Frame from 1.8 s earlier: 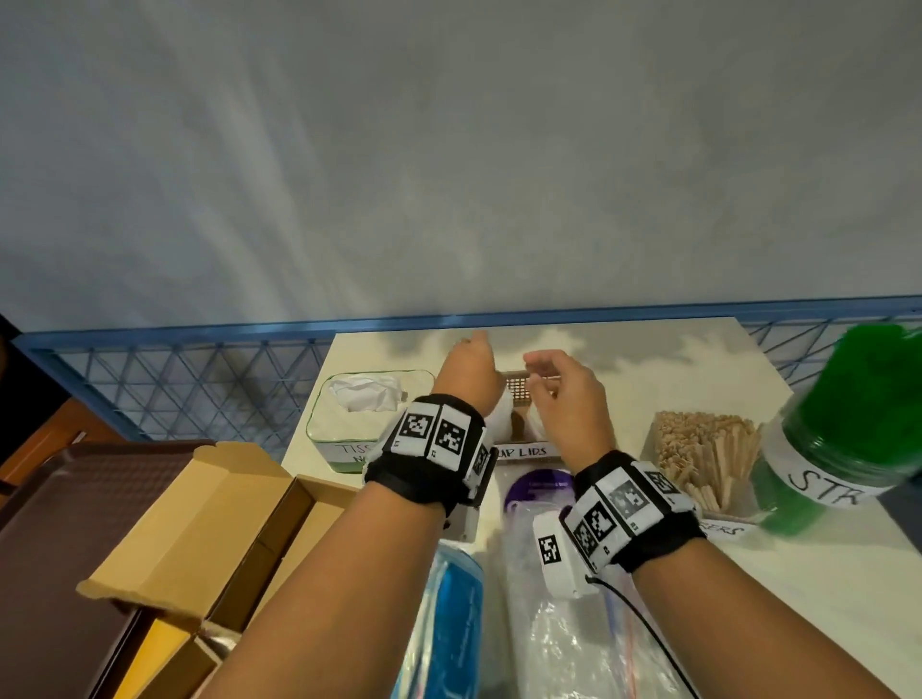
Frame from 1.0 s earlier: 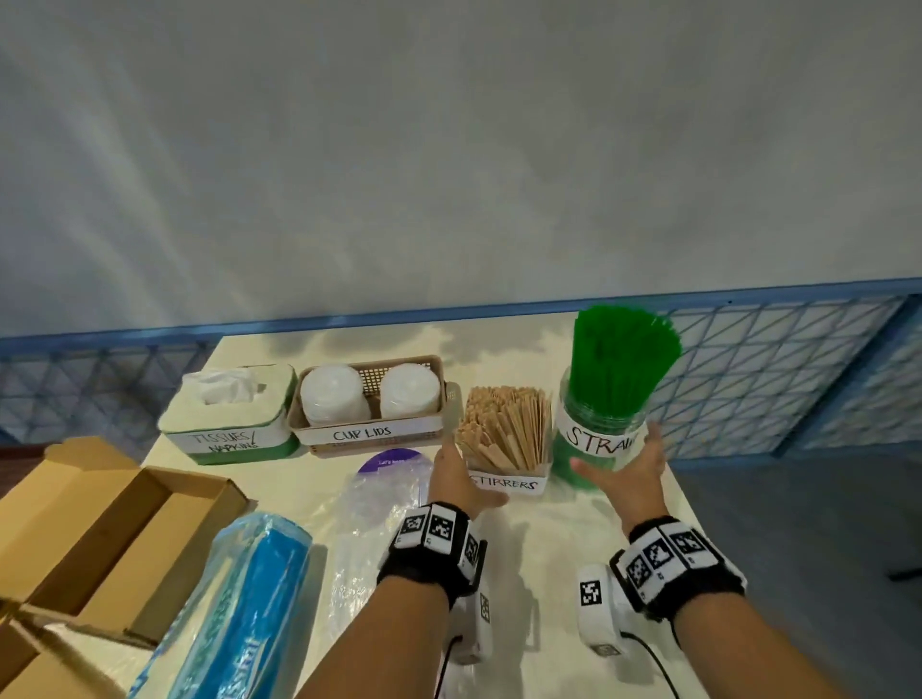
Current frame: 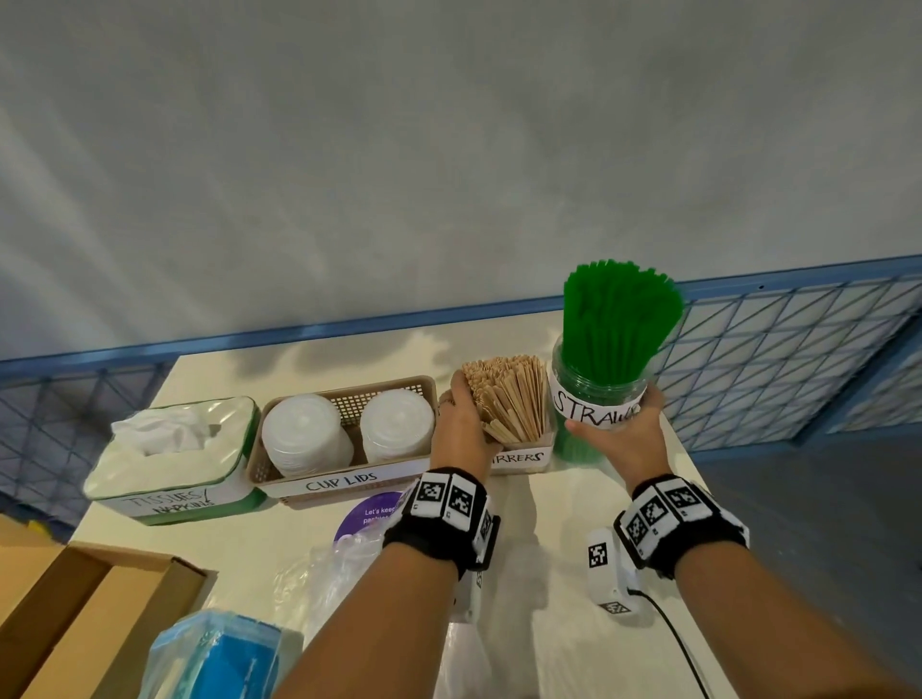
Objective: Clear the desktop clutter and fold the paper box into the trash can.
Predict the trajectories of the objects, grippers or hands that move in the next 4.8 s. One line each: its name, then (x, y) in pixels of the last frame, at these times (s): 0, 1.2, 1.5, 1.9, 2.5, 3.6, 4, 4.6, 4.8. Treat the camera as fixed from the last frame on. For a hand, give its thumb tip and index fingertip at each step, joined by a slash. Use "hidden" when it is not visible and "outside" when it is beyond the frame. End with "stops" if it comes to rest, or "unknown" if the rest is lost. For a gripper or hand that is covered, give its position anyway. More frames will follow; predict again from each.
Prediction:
container of wooden stirrers: (511, 412) (498, 398) (498, 398) (498, 398) (500, 401) (504, 410) (493, 402) (493, 402) (501, 412)
left hand: (504, 433)/(459, 368) (455, 425)/(431, 390) (439, 441)/(436, 424) (434, 447)/(440, 431) (429, 457)/(436, 442) (500, 423)/(495, 412) (579, 382)/(570, 365) (575, 395)/(547, 359) (551, 422)/(537, 390)
right hand: (570, 427)/(629, 375) (582, 421)/(623, 352) (584, 423)/(624, 355) (618, 432)/(663, 407) (541, 423)/(528, 425) (584, 411)/(595, 403) (642, 404)/(643, 366) (652, 422)/(668, 390) (648, 458)/(656, 440)

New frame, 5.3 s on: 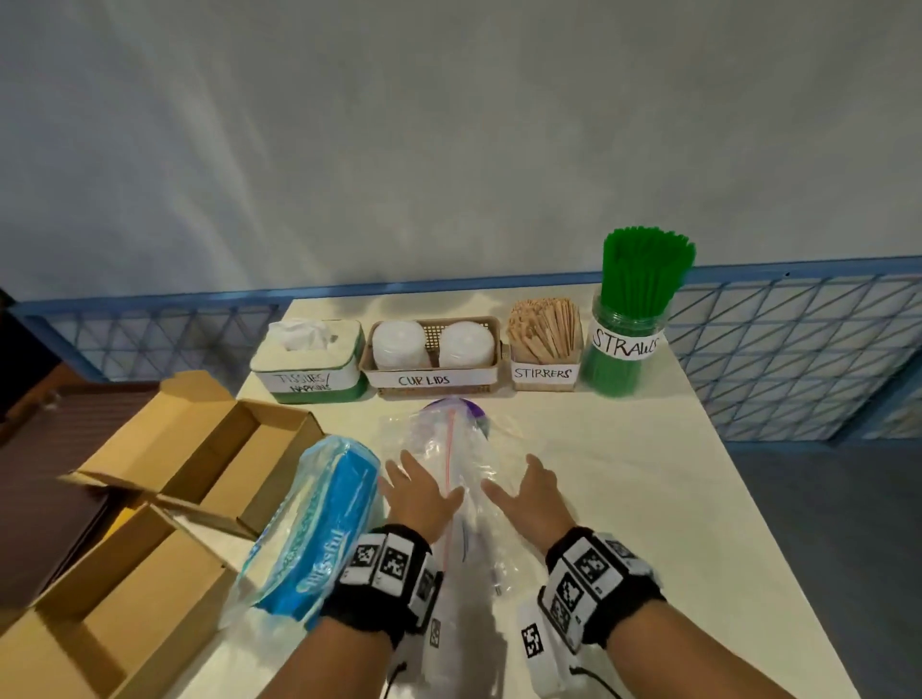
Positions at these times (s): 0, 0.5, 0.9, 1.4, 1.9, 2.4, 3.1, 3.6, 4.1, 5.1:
clear plastic zip bags: (458, 483) (443, 479) (444, 458) (417, 443) (412, 444) (387, 410) (208, 441) (242, 480) (268, 471) (157, 438)
blue and clear plastic wrapper: (310, 533) (310, 533) (310, 533) (310, 533) (310, 533) (310, 533) (310, 533) (400, 510) (414, 406) (138, 426)
left hand: (456, 481)/(394, 454) (430, 531)/(418, 515) (443, 458)/(375, 455) (409, 453)/(398, 445) (389, 467)/(391, 452) (373, 397)/(399, 424) (191, 446)/(188, 444) (214, 483)/(216, 474) (253, 460)/(254, 461) (138, 465)/(115, 464)
right hand: (482, 479)/(530, 456) (446, 528)/(480, 514) (475, 478)/(472, 471) (558, 562)/(649, 512) (570, 530)/(567, 514) (390, 439)/(389, 427) (313, 531)/(406, 470) (395, 532)/(415, 507) (445, 417)/(450, 400) (271, 455)/(264, 447)

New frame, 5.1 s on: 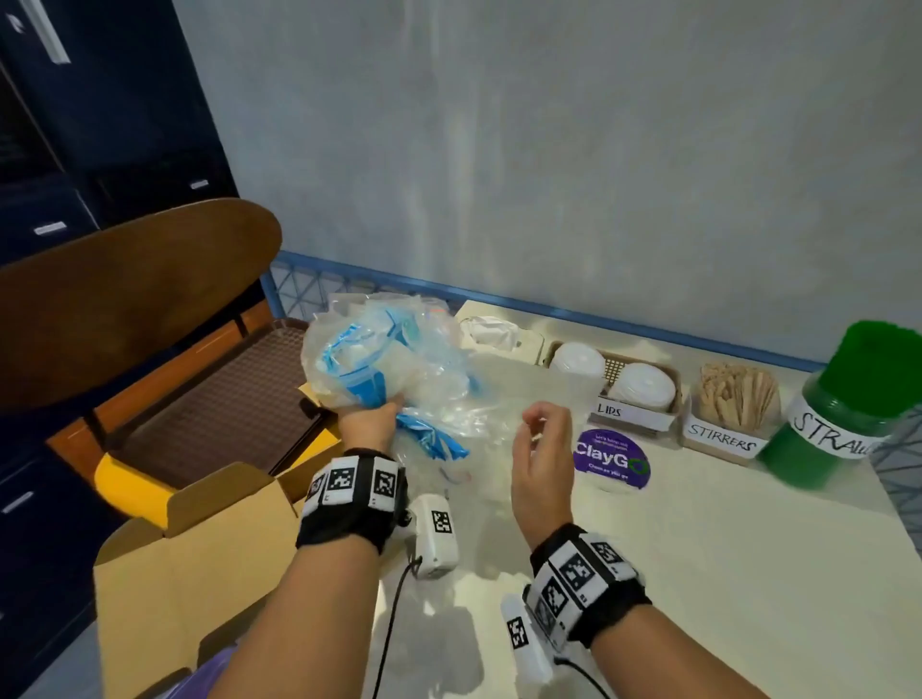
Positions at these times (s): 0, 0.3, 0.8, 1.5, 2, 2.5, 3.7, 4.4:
clear plastic zip bags: (418, 382) (393, 387) (411, 450) (463, 457) (507, 381) (505, 385) (549, 392) hidden
blue and clear plastic wrapper: (377, 368) (331, 365) (356, 419) (405, 415) (490, 358) (514, 373) (568, 373) hidden
left hand: (403, 398)/(377, 391) (363, 396)/(342, 393) (384, 451)/(365, 446) (401, 457)/(390, 453) (497, 396)/(483, 377) (518, 427)/(509, 397) (532, 463)/(526, 356) unknown
right hand: (520, 425)/(520, 417) (432, 565)/(439, 499) (451, 542)/(460, 526) (556, 430)/(541, 431) (582, 349)/(574, 322) (533, 391)/(521, 359) (490, 419)/(495, 397) unknown

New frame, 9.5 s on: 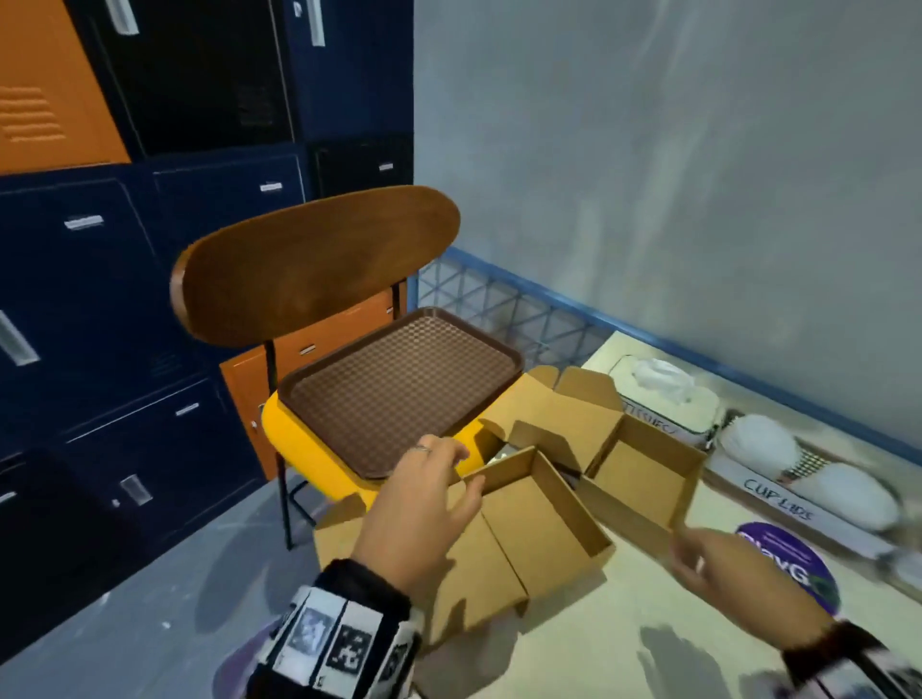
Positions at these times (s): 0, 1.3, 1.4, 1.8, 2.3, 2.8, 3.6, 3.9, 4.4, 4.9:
brown cardboard box with hinged lid: (497, 545) (602, 564) (605, 557) (641, 559) stops

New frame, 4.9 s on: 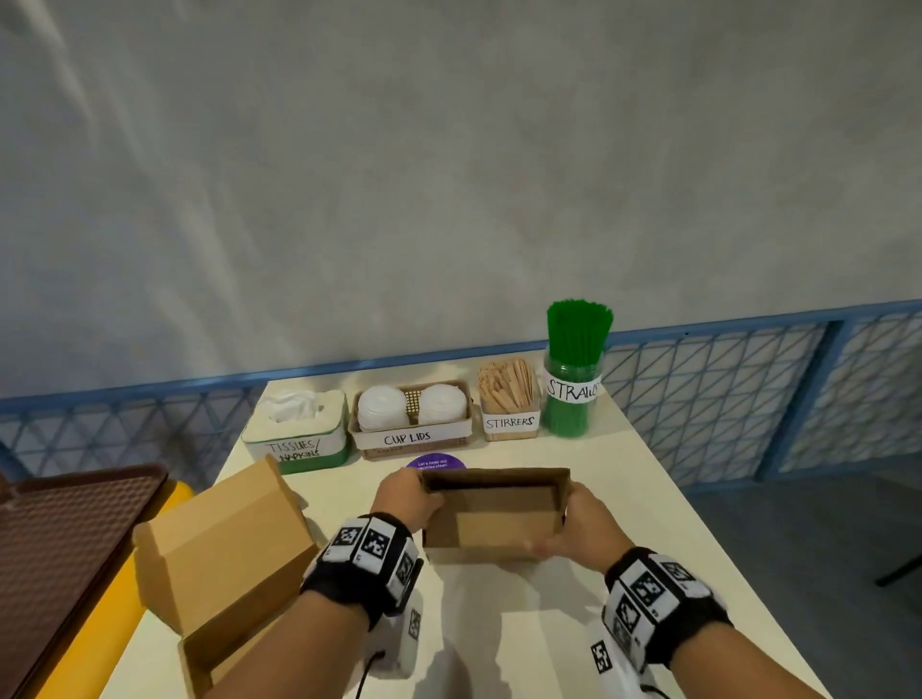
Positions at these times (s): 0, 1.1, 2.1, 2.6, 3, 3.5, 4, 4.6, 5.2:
brown cardboard box with hinged lid: (496, 513) (503, 530) (509, 528) (509, 543) (519, 528) stops
brown cardboard box with hinged lid: (230, 584) (230, 584) (230, 584) (230, 584) (230, 584) (232, 589) (234, 579) (272, 632) (292, 582)
left hand: (434, 493)/(429, 495) (453, 507)/(445, 477) (456, 538)/(448, 505) (458, 574)/(445, 544) (86, 541)/(78, 540) (136, 565)/(171, 571) (167, 603)/(144, 530) outside/(211, 614) (244, 614)/(235, 581)
right hand: (515, 550)/(535, 489) (539, 548)/(553, 470) (559, 537)/(568, 486) (572, 585)/(564, 529) (339, 520)/(336, 502) (278, 506)/(273, 525) (294, 543)/(303, 474) (339, 682)/(321, 557) (337, 594)/(351, 533)

